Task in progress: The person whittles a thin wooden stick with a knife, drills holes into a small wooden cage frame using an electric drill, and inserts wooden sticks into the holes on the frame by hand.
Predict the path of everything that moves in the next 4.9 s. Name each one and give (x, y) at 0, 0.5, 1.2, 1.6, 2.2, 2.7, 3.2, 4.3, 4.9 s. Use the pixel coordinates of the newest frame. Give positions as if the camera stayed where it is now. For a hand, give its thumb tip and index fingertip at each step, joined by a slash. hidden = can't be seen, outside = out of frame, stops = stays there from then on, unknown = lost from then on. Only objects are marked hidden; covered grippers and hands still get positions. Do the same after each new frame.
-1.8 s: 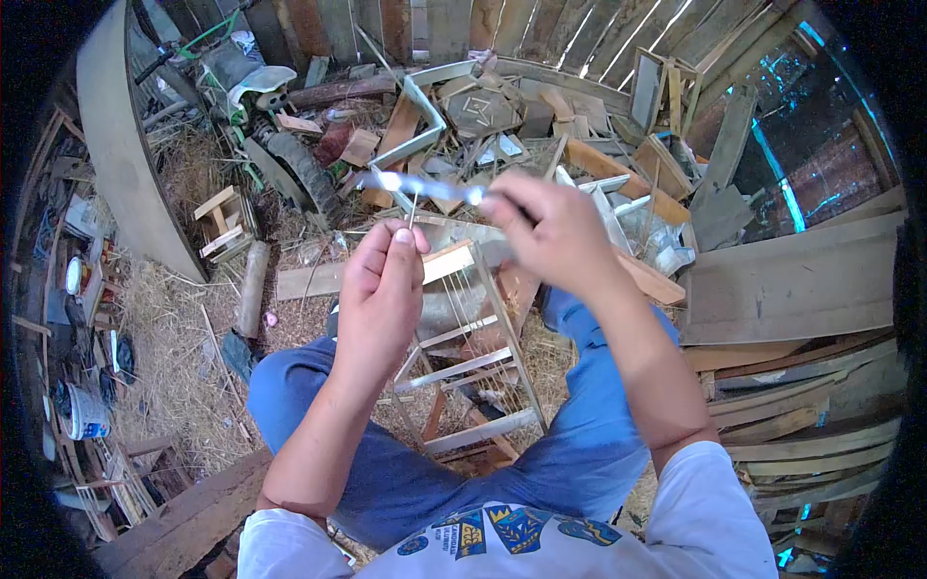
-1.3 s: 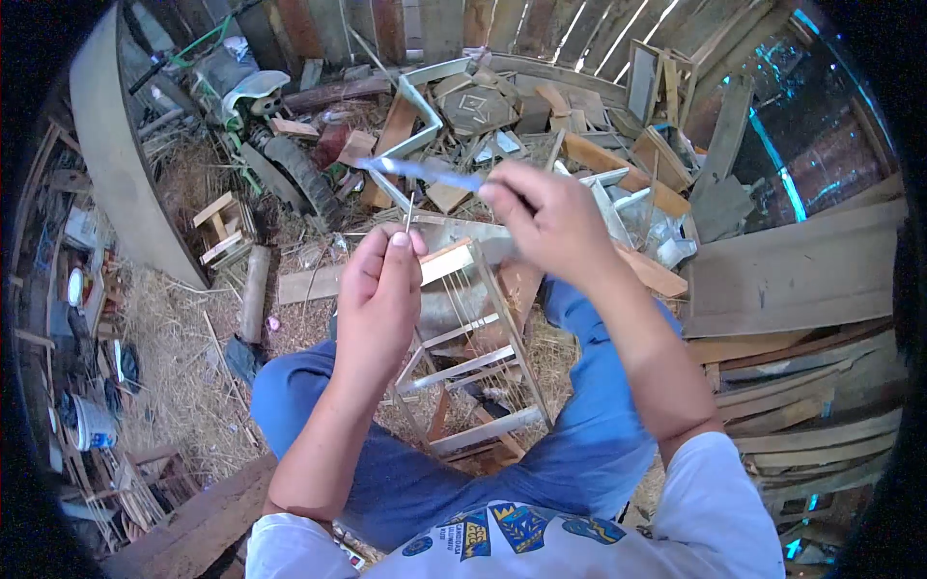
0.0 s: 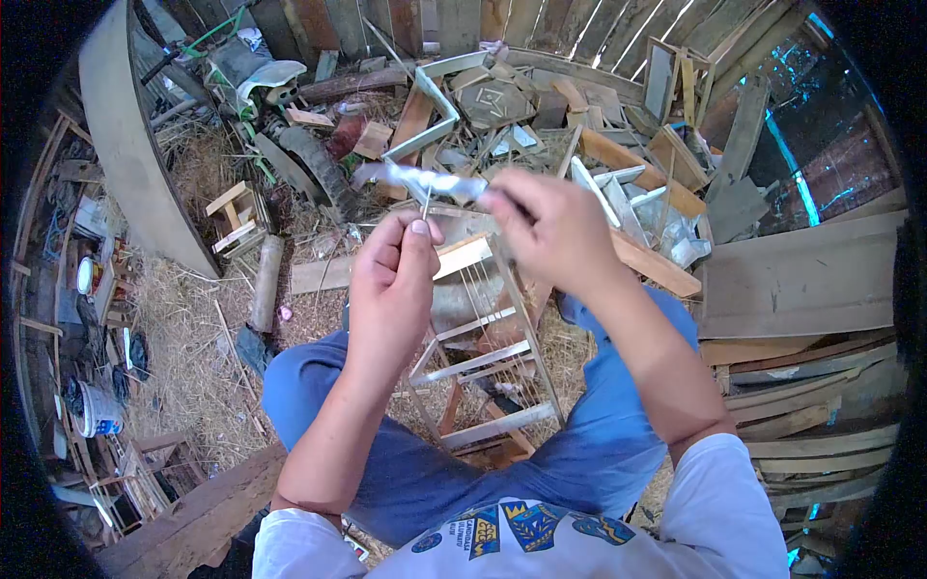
knife with black handle: (449, 185) (451, 203) (453, 204) (465, 168) (461, 176) (452, 183) (450, 188) (437, 215) (441, 209)
right hand: (489, 203)/(500, 197) (491, 207)/(508, 206) (483, 206)/(502, 205) (487, 190)/(508, 194) (491, 193)/(503, 197) (482, 198)/(498, 201) (482, 201)/(497, 204) (468, 219)/(490, 214) (478, 207)/(496, 204)

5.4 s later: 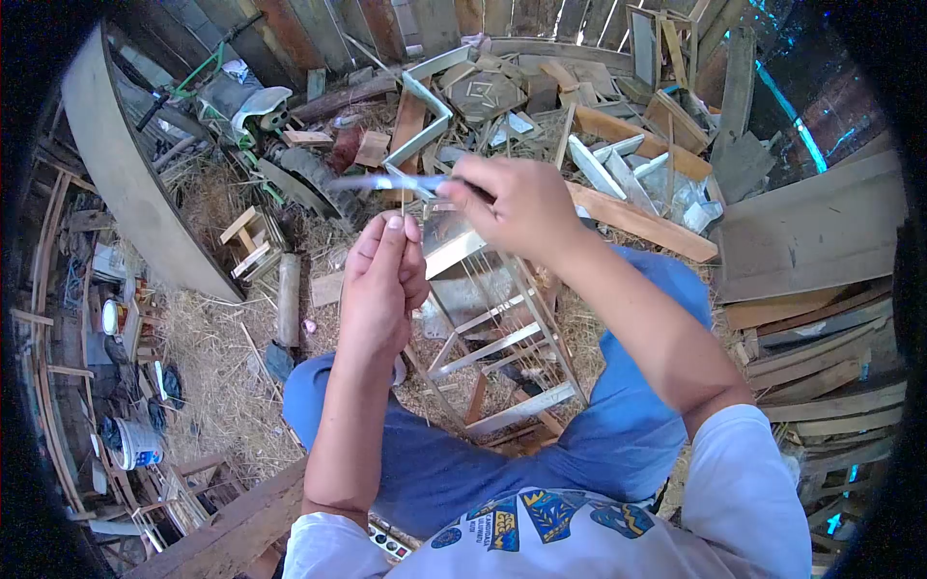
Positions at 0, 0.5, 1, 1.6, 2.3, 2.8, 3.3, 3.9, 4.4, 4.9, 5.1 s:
knife with black handle: (417, 182) (414, 214) (422, 200) (423, 193) (421, 200) (420, 206) (433, 155) (409, 219) (432, 158) (425, 193) (427, 190)
right hand: (444, 196)/(468, 190) (450, 219)/(465, 201) (450, 209)/(471, 197) (449, 199)/(471, 195) (447, 206)/(472, 203) (451, 214)/(468, 206) (458, 175)/(478, 176) (443, 216)/(464, 207) (464, 174)/(480, 182) (457, 202)/(471, 190) (452, 208)/(476, 201)

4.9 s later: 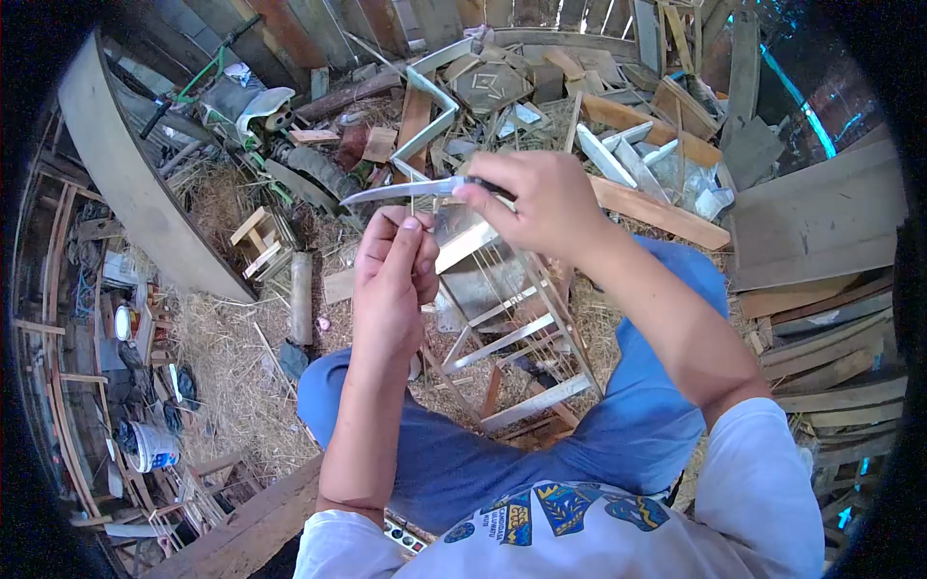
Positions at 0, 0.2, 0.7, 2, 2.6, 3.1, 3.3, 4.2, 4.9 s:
knife with black handle: (432, 187) (434, 183) (447, 130) (442, 189) (436, 204) (444, 197) (439, 208) (458, 161) (442, 177)
thin wooden stick: (413, 217) (413, 216) (438, 218) (428, 216) (429, 217) (434, 217) (429, 216) (435, 217) (426, 220)
left hand: (414, 221)/(427, 223) (414, 221)/(424, 222) (437, 221)/(446, 224) (426, 221)/(441, 230) (426, 221)/(440, 230) (431, 224)/(445, 235) (425, 217)/(440, 227) (431, 219)/(443, 229) (426, 226)/(437, 232)
right hand: (465, 194)/(478, 182) (460, 201)/(484, 193) (464, 164)/(467, 186) (473, 202)/(478, 204) (470, 217)/(477, 221) (478, 211)/(490, 219) (471, 220)/(477, 226) (486, 183)/(493, 195) (472, 197)/(477, 200)

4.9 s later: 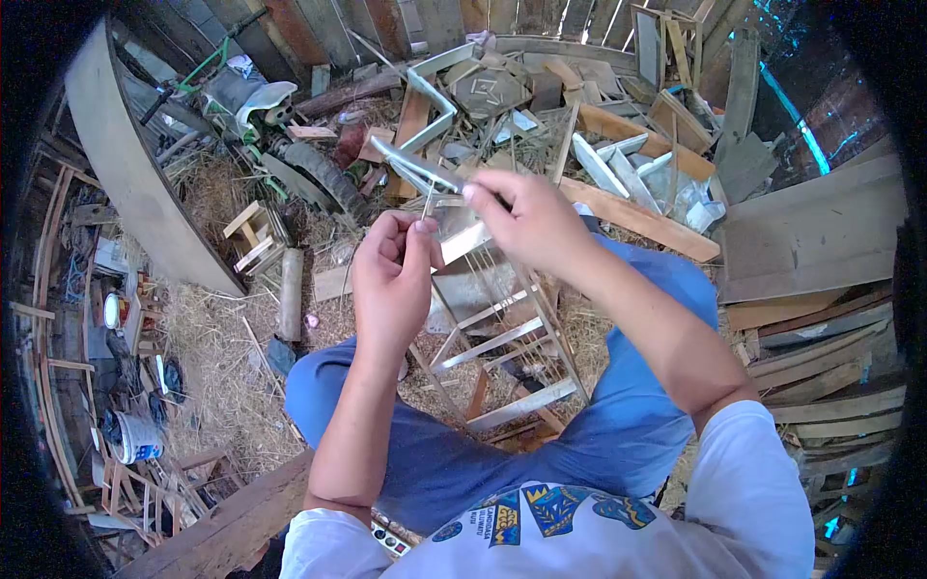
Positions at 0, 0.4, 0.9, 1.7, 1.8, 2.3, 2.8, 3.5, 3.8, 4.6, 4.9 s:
knife with black handle: (440, 177) (427, 220) (428, 222) (430, 207) (447, 169) (450, 169) (480, 132) (439, 201) (454, 179) (452, 162) (435, 215)
thin wooden stick: (423, 219) (422, 224) (422, 226) (419, 222) (424, 223) (426, 222) (461, 229) (430, 218) stops
left hand: (422, 224)/(433, 230) (421, 224)/(434, 230) (419, 227)/(433, 236) (417, 221)/(432, 230) (417, 228)/(436, 238) (424, 224)/(439, 232) (461, 235)/(476, 248) (432, 222)/(443, 230) (424, 225)/(439, 230) stops
right hand: (469, 198)/(473, 201) (458, 233)/(470, 237) (453, 236)/(459, 241) (465, 219)/(472, 223) (477, 189)/(485, 195) (480, 188)/(483, 193) (476, 174)/(480, 184) (473, 209)/(481, 209) (479, 197)/(482, 199) (475, 199)/(478, 200) (461, 227)/(467, 227)

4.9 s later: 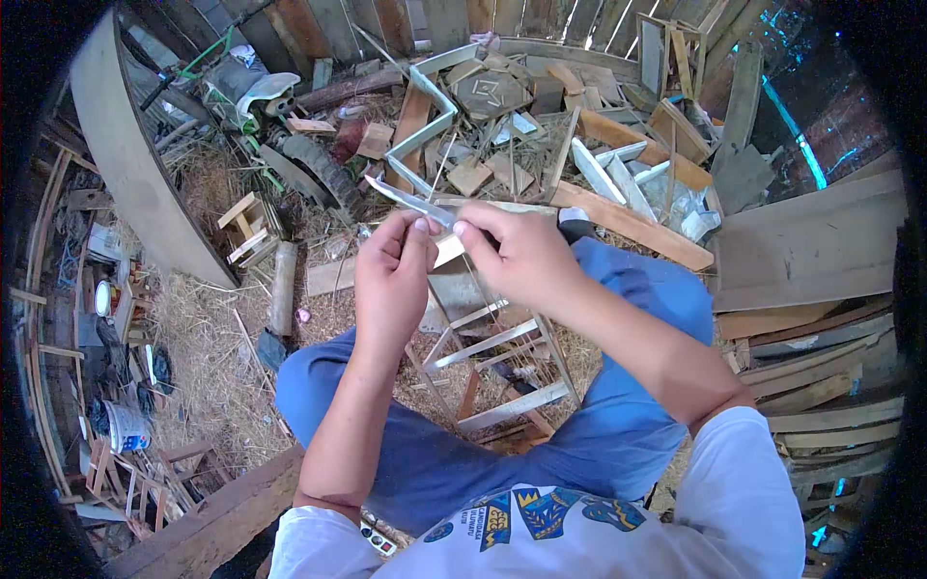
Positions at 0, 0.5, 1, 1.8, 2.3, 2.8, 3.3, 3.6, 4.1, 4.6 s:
knife with black handle: (436, 213) (438, 213) (436, 209) (443, 209) (446, 210) (447, 211) (473, 159) (472, 162) (464, 170) (456, 179)
right hand: (462, 226)/(468, 226) (466, 226)/(472, 228) (465, 223)/(471, 222) (471, 217)/(475, 221) (478, 219)/(479, 226) (475, 222)/(479, 227) (498, 181)/(503, 183) (499, 183)/(501, 187) (491, 190)/(496, 197) (484, 199)/(486, 203)

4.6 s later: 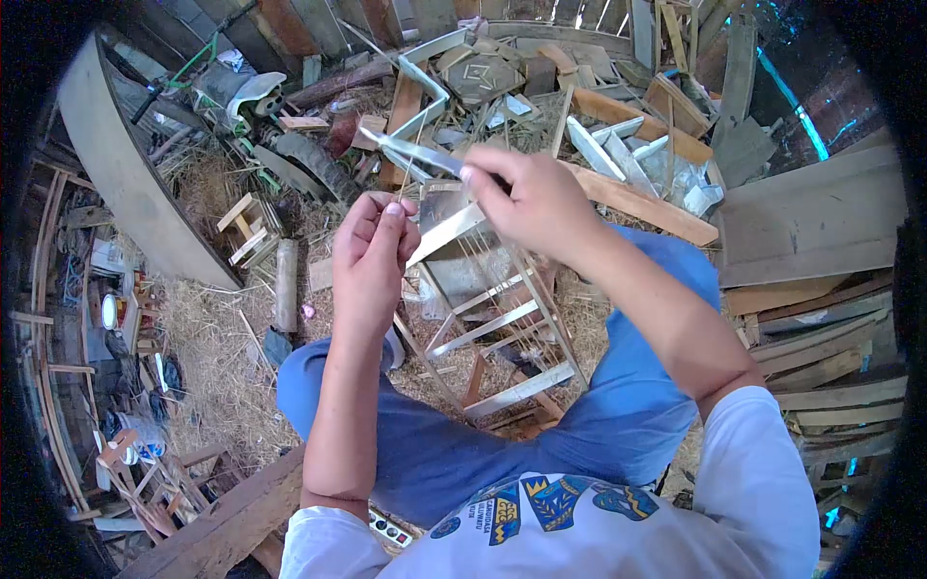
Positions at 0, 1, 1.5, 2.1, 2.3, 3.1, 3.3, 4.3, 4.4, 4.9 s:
knife with black handle: (439, 161) (534, 221) hidden hidden hidden hidden hidden hidden hidden hidden
thin wooden stick: (398, 201) (417, 216) (424, 237) (421, 244) (414, 255) (419, 280) (417, 291) (428, 299) (428, 304) (483, 283)
left hand: (397, 201)/(411, 207) (414, 213)/(418, 208) (413, 219)/(415, 213) (401, 230)/(406, 220) (386, 232)/(392, 224) (364, 221)/(367, 225) (362, 233)/(358, 233) (384, 244)/(387, 249) (380, 251)/(381, 255) (382, 246)/(383, 247)
right hand: (468, 179)/(472, 183) (532, 232)/(541, 228) (538, 216)/(546, 214) (464, 312)/(466, 309) (461, 327)/(461, 326) (475, 353)/(478, 353) (474, 359)/(478, 359) (477, 372)/(483, 369) (475, 374)/(482, 370) (523, 334)/(524, 336)

